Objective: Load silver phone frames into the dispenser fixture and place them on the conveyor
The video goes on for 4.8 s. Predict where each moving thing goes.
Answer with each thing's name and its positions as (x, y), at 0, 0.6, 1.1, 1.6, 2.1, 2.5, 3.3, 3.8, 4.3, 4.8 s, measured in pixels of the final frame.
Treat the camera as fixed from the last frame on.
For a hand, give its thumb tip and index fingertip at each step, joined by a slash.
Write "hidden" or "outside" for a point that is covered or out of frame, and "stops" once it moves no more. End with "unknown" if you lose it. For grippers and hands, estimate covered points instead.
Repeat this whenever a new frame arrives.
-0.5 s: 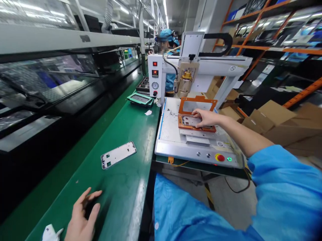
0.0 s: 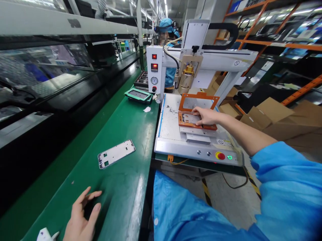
silver phone frame: (117, 154) (117, 154) (117, 154) (117, 154) (91, 128) (103, 114) stops
left hand: (97, 204)/(88, 189) (98, 207)/(90, 192) (97, 210)/(90, 194) (119, 239)/(117, 218) (114, 238)/(112, 218) (88, 238)/(94, 233) unknown
right hand: (196, 126)/(191, 113) (212, 138)/(214, 137) (233, 159)/(238, 156) (127, 177)/(121, 164) (76, 156)/(81, 147) (37, 196)/(49, 199) (43, 234)/(35, 220) outside outside outside

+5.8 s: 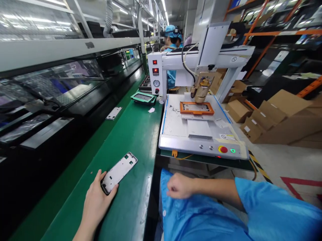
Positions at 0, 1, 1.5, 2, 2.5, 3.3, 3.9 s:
silver phone frame: (196, 108) (196, 108) (196, 108) (196, 108) (196, 108) (192, 114) (125, 138)
left hand: (115, 182)/(100, 169) (115, 183)/(104, 170) (115, 183)/(105, 171) (115, 183)/(105, 171) (115, 183)/(105, 172) (116, 183)/(107, 170) (77, 186)/(71, 182)
right hand: (170, 196)/(177, 196) (176, 207)/(180, 206) (169, 210)/(174, 205) (199, 119)/(206, 119) (211, 102)/(212, 105) (199, 119)/(205, 109) (130, 153)/(126, 142)

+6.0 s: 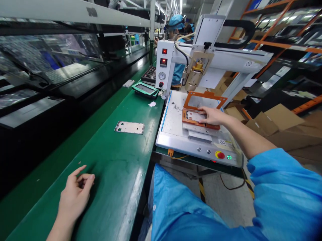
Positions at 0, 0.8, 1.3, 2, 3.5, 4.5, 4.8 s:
silver phone frame: (129, 127) (129, 127) (129, 127) (121, 127) outside stops
left hand: (93, 175)/(84, 166) (98, 177)/(89, 168) (101, 179)/(93, 169) (99, 177)/(97, 167) (82, 176)/(82, 177) (81, 174)/(80, 179) (79, 175)/(79, 179)
right hand: (198, 122)/(197, 109) (216, 136)/(220, 136) (232, 157)/(236, 155) (127, 143)/(131, 125) (50, 180)/(46, 180) (57, 170)/(47, 173) (56, 168)/(45, 170)

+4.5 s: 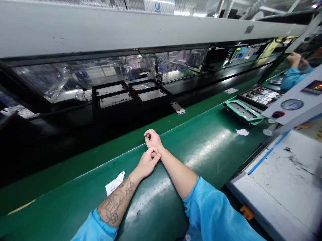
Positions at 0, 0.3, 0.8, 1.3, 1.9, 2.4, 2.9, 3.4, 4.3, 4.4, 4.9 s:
left hand: (160, 153)/(157, 155) (159, 153)/(157, 155) (160, 153)/(157, 155) (160, 152)/(158, 156) (160, 153)/(158, 156) (160, 153)/(159, 156) (160, 153)/(159, 156) (161, 155)/(160, 159) (168, 166)/(162, 166) (168, 166)/(163, 166) (166, 165)/(161, 165)
right hand: (148, 138)/(144, 136) (148, 136)/(144, 133) (148, 138)/(143, 136) (147, 137)/(143, 136) (147, 138)/(142, 137) (146, 138)/(142, 138) (145, 138)/(141, 139) (148, 139)/(145, 137) outside outside outside

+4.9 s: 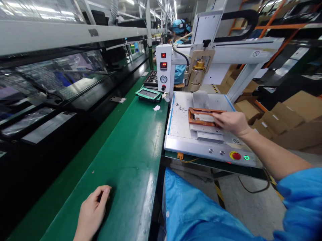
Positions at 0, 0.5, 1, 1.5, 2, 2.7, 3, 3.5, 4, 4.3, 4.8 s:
silver phone frame: (206, 118) (206, 118) (205, 116) (139, 163) (35, 140) stops
orange hinged fixture lid: (208, 112) (183, 104) stops
right hand: (213, 117)/(211, 116) (206, 113)/(207, 101) (208, 120)/(207, 110) (158, 160)/(149, 149) (102, 161)/(101, 160) (81, 179)/(78, 181) (78, 183)/(74, 185) (77, 182)/(74, 183) (73, 182)/(73, 180) stops

